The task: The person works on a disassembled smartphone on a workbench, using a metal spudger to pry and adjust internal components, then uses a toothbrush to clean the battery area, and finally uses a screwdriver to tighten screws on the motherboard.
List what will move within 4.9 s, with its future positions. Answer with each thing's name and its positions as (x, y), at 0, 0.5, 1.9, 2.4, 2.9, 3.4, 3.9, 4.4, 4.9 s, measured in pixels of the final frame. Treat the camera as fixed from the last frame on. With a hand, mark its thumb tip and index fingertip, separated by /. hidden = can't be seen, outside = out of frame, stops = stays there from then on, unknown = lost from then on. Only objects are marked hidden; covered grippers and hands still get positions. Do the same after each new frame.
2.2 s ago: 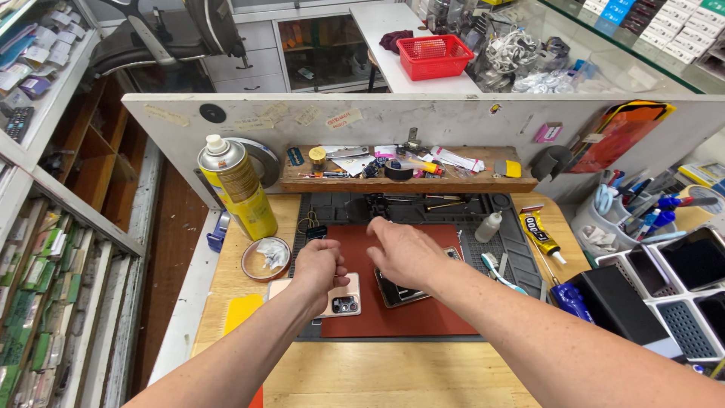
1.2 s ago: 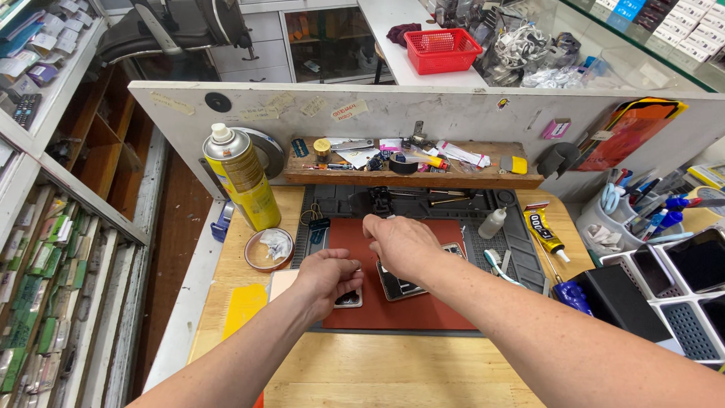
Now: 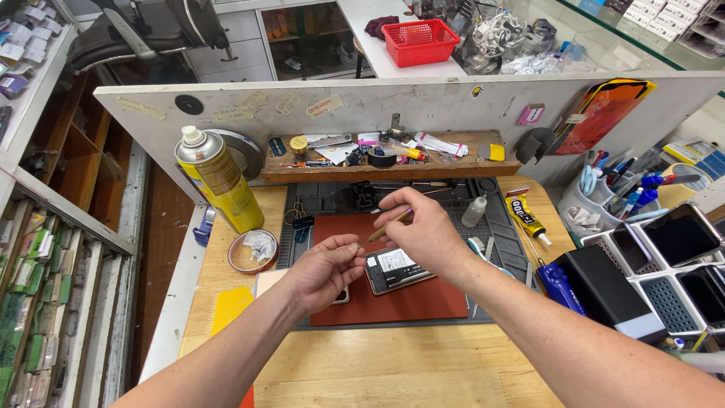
small gold precision screwdriver: (387, 226) (382, 230) (378, 250) (376, 247) (377, 246) (378, 245) (378, 244) (390, 223) (385, 230)
left hand: (352, 244)/(354, 239) (349, 262)/(379, 230) (341, 239)/(347, 228) (357, 257)/(357, 251) (346, 245)/(346, 246) (333, 246)/(328, 238) (325, 251)/(328, 242) (339, 251)/(335, 244) (342, 245)/(344, 239)
right hand: (388, 223)/(382, 208) (391, 232)/(383, 222) (380, 237)/(383, 229) (375, 231)/(370, 227) (377, 237)/(379, 232) (371, 234)/(378, 226) (383, 232)/(377, 223) (386, 223)/(385, 209) (389, 224)/(388, 207)

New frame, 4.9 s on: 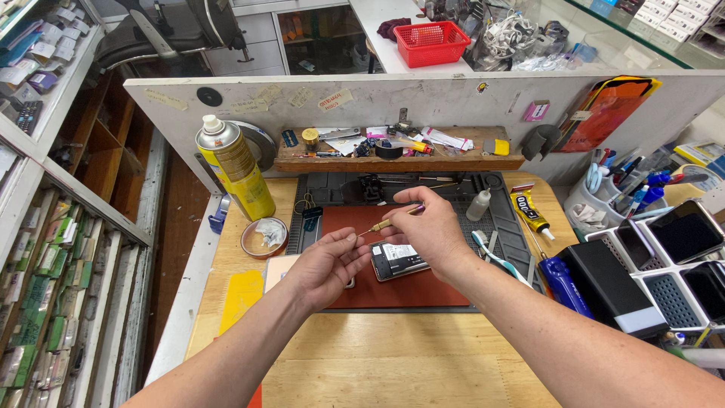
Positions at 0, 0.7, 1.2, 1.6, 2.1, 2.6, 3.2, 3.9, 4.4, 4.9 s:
small gold precision screwdriver: (391, 221) (387, 217) (385, 226) (382, 230) (379, 230) hidden hidden hidden hidden hidden
left hand: (349, 236)/(351, 231) (358, 241)/(356, 231) (351, 263)/(377, 233) (350, 266)/(374, 236) (350, 271)/(373, 234) (348, 254)/(352, 250) (382, 270)/(367, 247) (391, 280)/(373, 247) stops
right hand: (395, 215)/(394, 199) (384, 219)/(378, 204) (391, 229)/(383, 214) (389, 236)/(378, 222) (387, 240)/(375, 226) (376, 247)/(365, 239) (377, 249)/(374, 235) (378, 241)/(374, 234) (374, 241)/(379, 234) (374, 243)/(385, 233)

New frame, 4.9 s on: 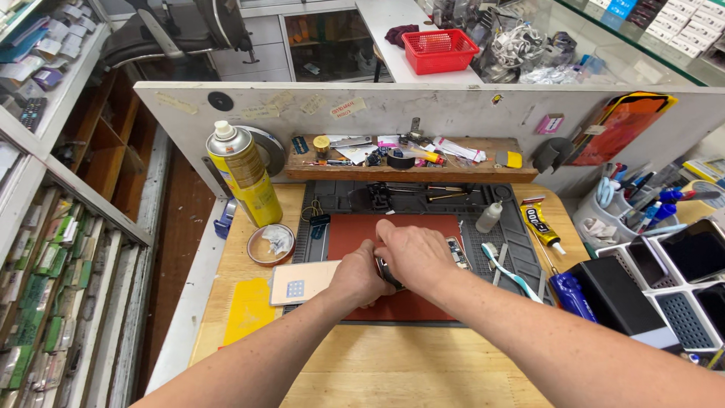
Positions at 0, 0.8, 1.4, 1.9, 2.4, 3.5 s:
small gold precision screwdriver: hidden (456, 244) (445, 241) (414, 241) (416, 245) (399, 244)
left hand: (394, 291)/(377, 259) (371, 233)/(370, 227) (369, 239)/(366, 231) (363, 248)/(368, 242) (367, 250)/(371, 242) (357, 277)/(394, 240)
right hand: (381, 252)/(392, 243) (446, 240)/(449, 235) (443, 233)/(445, 226) (420, 229)/(419, 222) (421, 234)/(420, 230) (401, 250)/(397, 238)

